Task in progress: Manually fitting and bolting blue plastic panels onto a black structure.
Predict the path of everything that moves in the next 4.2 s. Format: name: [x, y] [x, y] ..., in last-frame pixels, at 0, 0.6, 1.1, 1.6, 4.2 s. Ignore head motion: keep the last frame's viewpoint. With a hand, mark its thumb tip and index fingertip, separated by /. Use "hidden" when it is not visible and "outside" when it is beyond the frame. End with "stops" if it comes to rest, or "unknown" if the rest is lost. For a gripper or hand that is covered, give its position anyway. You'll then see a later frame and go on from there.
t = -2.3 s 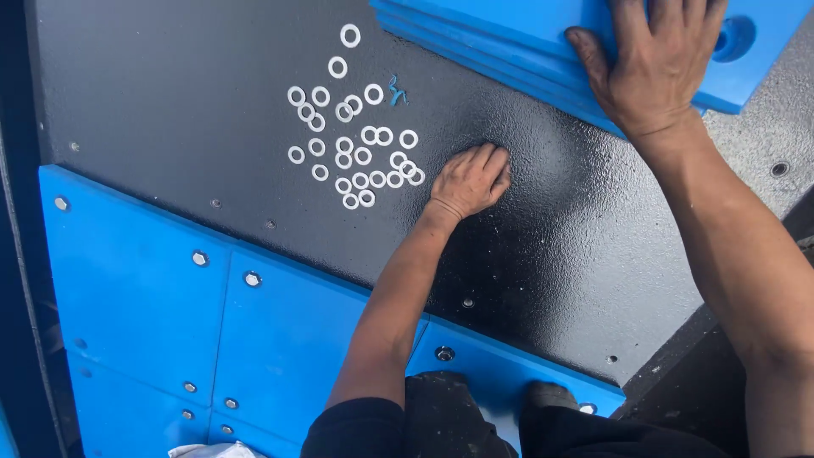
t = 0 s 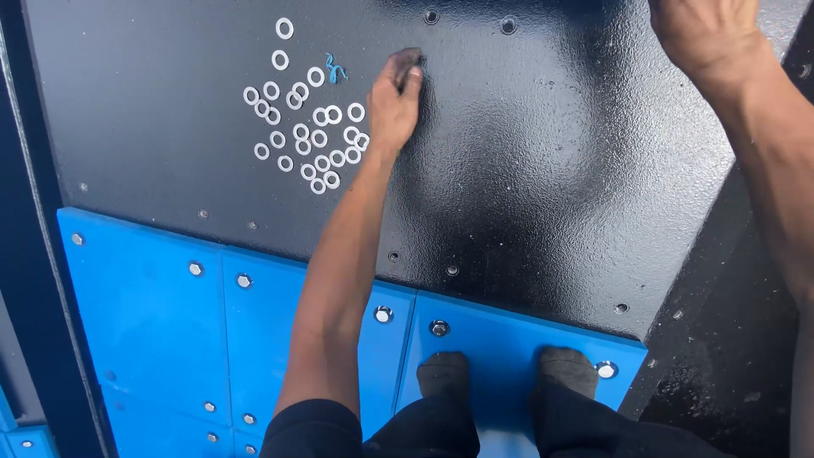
blue plastic panel: hidden [616, 181] [584, 254] [572, 269] [565, 249]
crumpled white bag: outside outside outside outside [293, 441]
left hand: [412, 74]/[407, 55] [485, 215]/[486, 195] [473, 280]/[474, 271] [457, 295]/[437, 263] [335, 452]/[311, 450]
right hand: [672, 22]/[675, 27] [676, 255]/[692, 251] [662, 316]/[674, 313] [651, 340]/[671, 334] [709, 278]/[743, 272]

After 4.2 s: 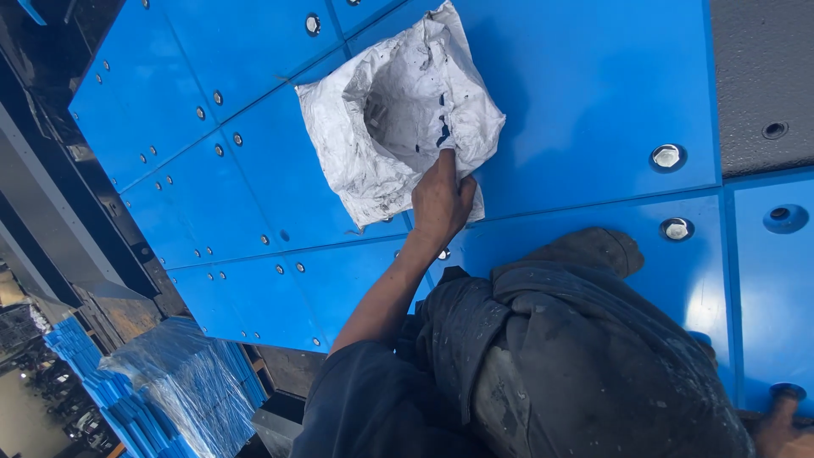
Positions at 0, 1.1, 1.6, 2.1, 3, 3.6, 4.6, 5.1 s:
crumpled white bag: [399, 117] [447, 110] stops
steel hex bolt: hidden hidden hidden [430, 118] [751, 326] [805, 301] [803, 205] [784, 205]
steel washer: hidden hidden hidden hidden hidden [762, 279] [795, 204] [778, 205]
left hand: [466, 179]/[450, 152] outside [435, 119]/[414, 106] [439, 133]/[432, 115] outside [748, 269]/[734, 264] [740, 213]/[776, 163] [734, 215]/[754, 165]
right hand: [782, 398]/[792, 416] outside [810, 358]/[797, 353] [750, 342]/[743, 330] [731, 335]/[730, 315] [770, 304]/[796, 297] [790, 232]/[790, 206] [762, 216]/[790, 229]

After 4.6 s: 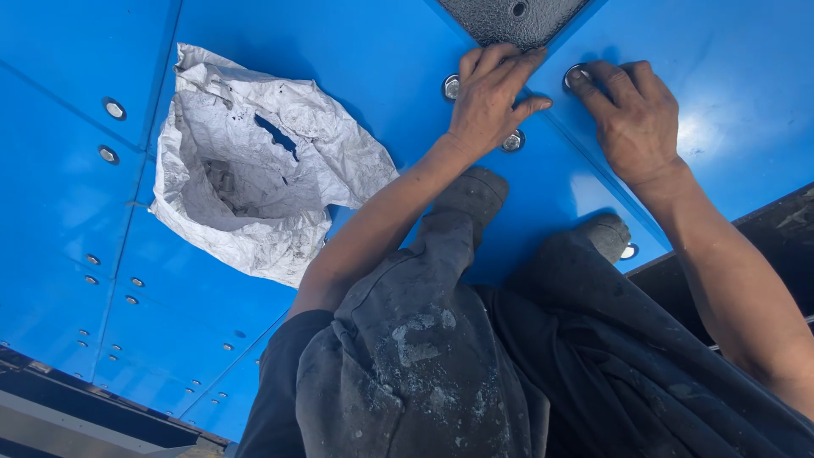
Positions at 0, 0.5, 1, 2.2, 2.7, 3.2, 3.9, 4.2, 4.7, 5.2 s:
blue plastic panel: [719, 108] [719, 108] [719, 108] [719, 108] [719, 108] [719, 108] [719, 108] [719, 108] [719, 108] [664, 117]
steel hex bolt: hidden hidden hidden hidden [253, 181] [208, 161] [560, 172] [597, 198] [689, 224] [723, 225]
steel washer: hidden hidden hidden hidden hidden outside [595, 182] [597, 198] [688, 226] [723, 225]
left hand: [550, 106]/[544, 48] [549, 109]/[535, 58] [543, 108]/[538, 55] [297, 171]/[279, 163] [272, 172]/[252, 176] [222, 164]/[200, 160] [557, 183]/[574, 144] [578, 205]/[604, 164] [565, 178]/[601, 148] [545, 70]/[535, 17]
right hand: [591, 101]/[575, 80] [571, 95]/[598, 94] [561, 103]/[613, 80] unknown

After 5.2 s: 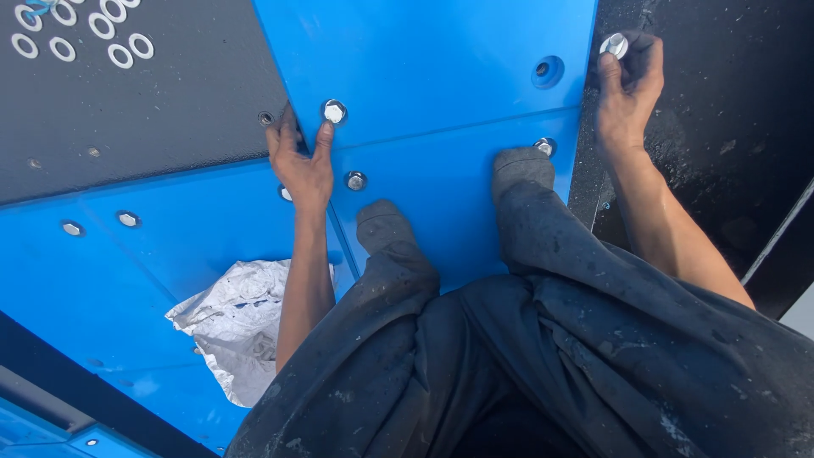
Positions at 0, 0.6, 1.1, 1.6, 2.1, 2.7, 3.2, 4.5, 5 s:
blue plastic panel: [432, 61] [428, 63] [429, 76] [437, 77] [436, 83] [437, 80] [425, 54] stops
steel hex bolt: [614, 47] [598, 64] [540, 74] [540, 75] [544, 71] [538, 72] [550, 79] [530, 82] [530, 82]
steel washer: [614, 47] [598, 65] [540, 76] [539, 76] [538, 75] [538, 73] [550, 80] [530, 82] [530, 82]
left hand: [334, 126]/[297, 107] [332, 128]/[297, 105] [324, 127]/[296, 106] [329, 127]/[294, 106] [330, 127]/[295, 108] [313, 133]/[287, 116] [271, 277]/[270, 277] [282, 303]/[264, 303] [301, 331]/[283, 341]
right hand: [598, 55]/[612, 47] [587, 71]/[599, 58] [542, 86]/[545, 67] [546, 85]/[554, 70] [543, 83]/[581, 71] [542, 88]/[581, 78] [551, 96]/[590, 74] [401, 53]/[413, 36] unknown

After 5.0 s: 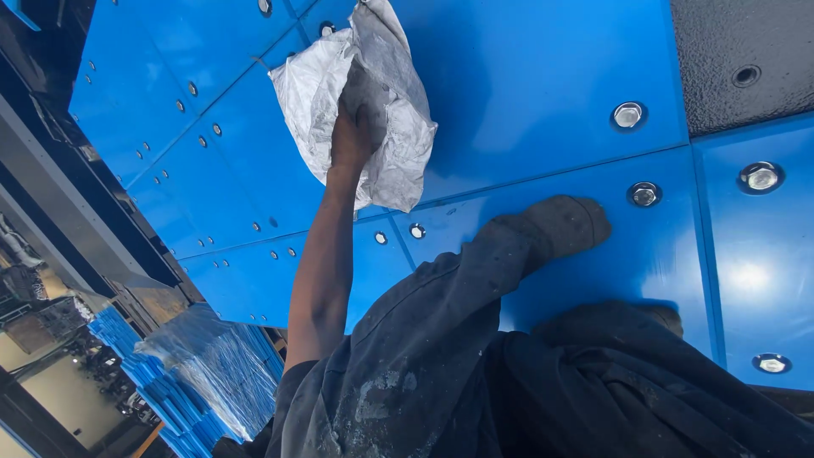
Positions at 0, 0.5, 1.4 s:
left hand: [364, 110]/[340, 88] [369, 78]/[341, 53] outside

